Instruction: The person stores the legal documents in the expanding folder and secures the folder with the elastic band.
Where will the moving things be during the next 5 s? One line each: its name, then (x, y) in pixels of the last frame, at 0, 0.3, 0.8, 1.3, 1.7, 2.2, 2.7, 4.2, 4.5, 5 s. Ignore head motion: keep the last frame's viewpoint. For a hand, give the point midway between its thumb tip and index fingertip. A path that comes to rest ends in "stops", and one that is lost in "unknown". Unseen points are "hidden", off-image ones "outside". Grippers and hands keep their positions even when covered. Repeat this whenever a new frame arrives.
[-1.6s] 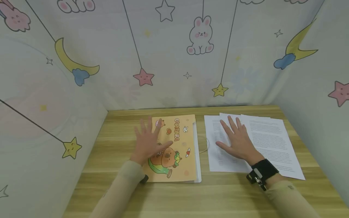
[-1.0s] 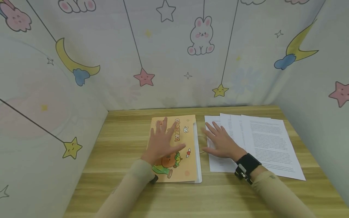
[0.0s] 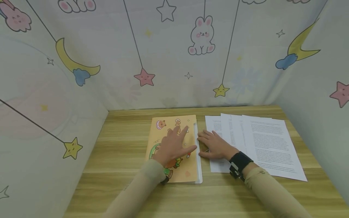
left hand: (188, 135) (188, 136) (188, 140) (186, 143) (187, 143) (187, 143) (191, 143) (191, 141) (189, 140) (187, 133)

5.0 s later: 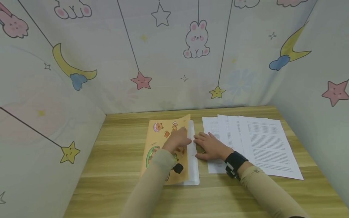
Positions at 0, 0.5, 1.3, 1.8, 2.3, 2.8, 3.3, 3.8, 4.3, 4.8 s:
left hand: (184, 134) (183, 131) (181, 131) (178, 128) (172, 127) (167, 125) (167, 125) (165, 125) stops

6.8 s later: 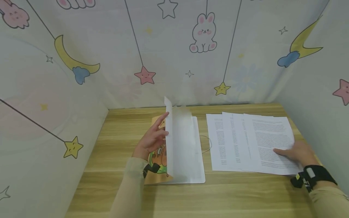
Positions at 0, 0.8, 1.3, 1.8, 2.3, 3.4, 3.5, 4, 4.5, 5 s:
printed white paper sheet: (274, 144) (274, 144) (275, 142) (273, 135) (255, 129) (220, 127) (217, 128) (208, 133) (204, 134) (201, 135)
left hand: (166, 122) (166, 122) (168, 122) (170, 122) (172, 123) stops
right hand: (279, 151) (290, 147) (296, 143) (294, 136) (272, 129) (234, 123) (231, 123) (221, 126) (218, 128) (214, 129)

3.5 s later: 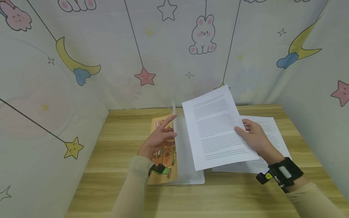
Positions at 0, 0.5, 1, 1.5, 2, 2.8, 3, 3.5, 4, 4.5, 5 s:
printed white paper sheet: (216, 129) (207, 133) (203, 135) (201, 136) (197, 136) (194, 138) (194, 138) (191, 139) (189, 139) (187, 140) (185, 141)
right hand: (231, 124) (220, 127) (217, 129) (214, 129) (208, 132) (207, 130) (208, 131) (204, 132) (202, 132) (198, 134) (195, 134)

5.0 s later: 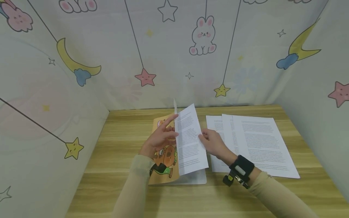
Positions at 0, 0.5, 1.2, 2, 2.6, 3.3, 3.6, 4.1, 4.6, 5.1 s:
right hand: (195, 134) (194, 137) (192, 139) (195, 138) (190, 138) (185, 141) (185, 142) (186, 143) (187, 139) (192, 136)

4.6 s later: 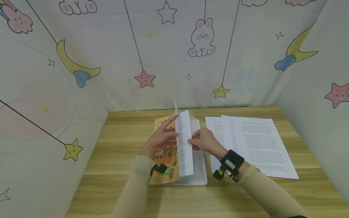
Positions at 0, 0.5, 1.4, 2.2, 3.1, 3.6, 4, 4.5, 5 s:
right hand: (186, 140) (192, 137) (224, 134) (256, 137) (272, 147) stops

